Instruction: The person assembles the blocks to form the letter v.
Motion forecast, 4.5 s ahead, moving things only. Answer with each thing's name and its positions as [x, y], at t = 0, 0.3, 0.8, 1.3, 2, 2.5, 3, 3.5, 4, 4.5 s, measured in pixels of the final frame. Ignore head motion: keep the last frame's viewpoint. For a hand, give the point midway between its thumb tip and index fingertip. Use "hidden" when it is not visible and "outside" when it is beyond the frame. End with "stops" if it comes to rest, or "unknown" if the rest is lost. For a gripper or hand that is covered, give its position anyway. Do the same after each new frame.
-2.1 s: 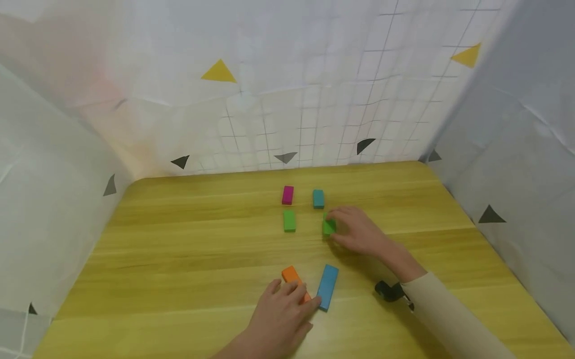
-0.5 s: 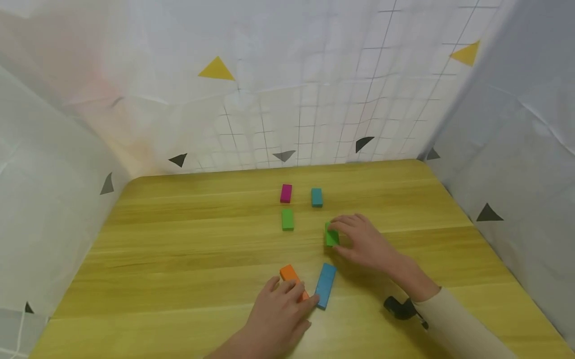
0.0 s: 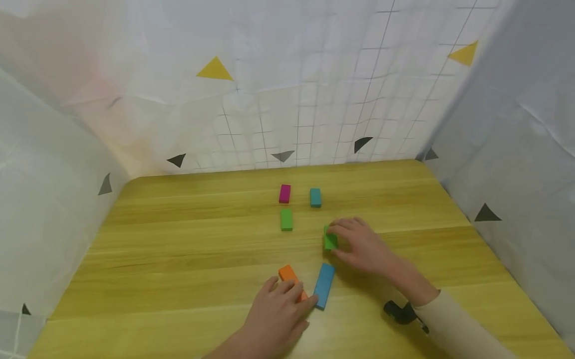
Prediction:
green block: [330, 238] [331, 241] [330, 244] [328, 246] [329, 247] stops
right hand: [335, 243] [335, 246] [334, 249] [333, 251] [334, 250] [335, 251] [336, 254] stops

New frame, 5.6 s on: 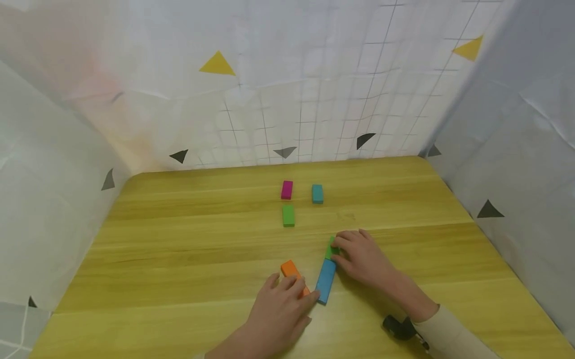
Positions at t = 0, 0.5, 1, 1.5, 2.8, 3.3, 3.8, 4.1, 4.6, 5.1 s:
right hand: [337, 254] [337, 254] [337, 252] [338, 254] [336, 240] [337, 229] [339, 217] [341, 213] [340, 205] [333, 198]

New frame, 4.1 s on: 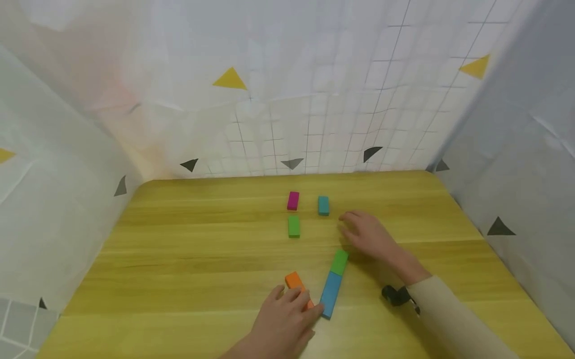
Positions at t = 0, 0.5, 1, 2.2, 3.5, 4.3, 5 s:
right hand: [346, 224] [346, 216] [339, 209] [330, 206] stops

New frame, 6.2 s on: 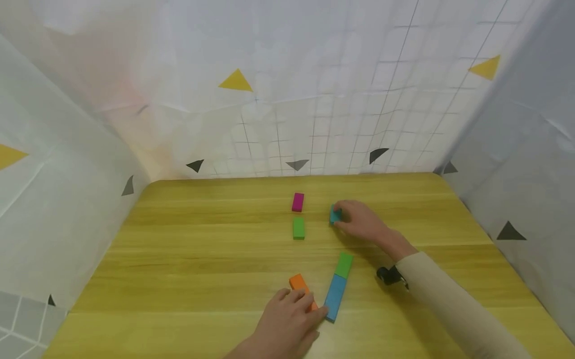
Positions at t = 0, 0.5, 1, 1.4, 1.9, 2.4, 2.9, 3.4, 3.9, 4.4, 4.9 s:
small teal block: [335, 215] [335, 219] [338, 222] [343, 226] [348, 228] [349, 232] [351, 235] stops
right hand: [340, 218] [339, 222] [343, 226] [348, 229] [353, 232] [353, 237] [356, 240] [355, 241] stops

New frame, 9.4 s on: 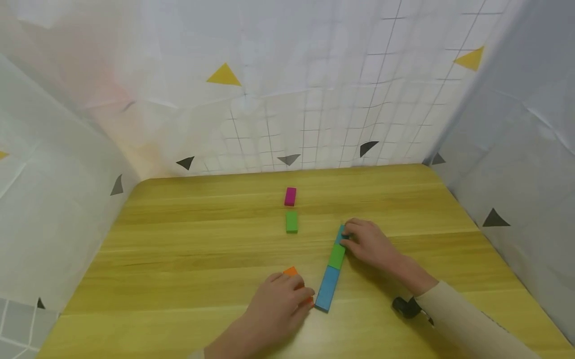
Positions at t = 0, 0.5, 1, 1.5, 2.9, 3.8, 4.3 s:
left hand: [319, 303] [315, 289] [305, 260] [299, 246] [295, 225] [299, 228] [299, 229]

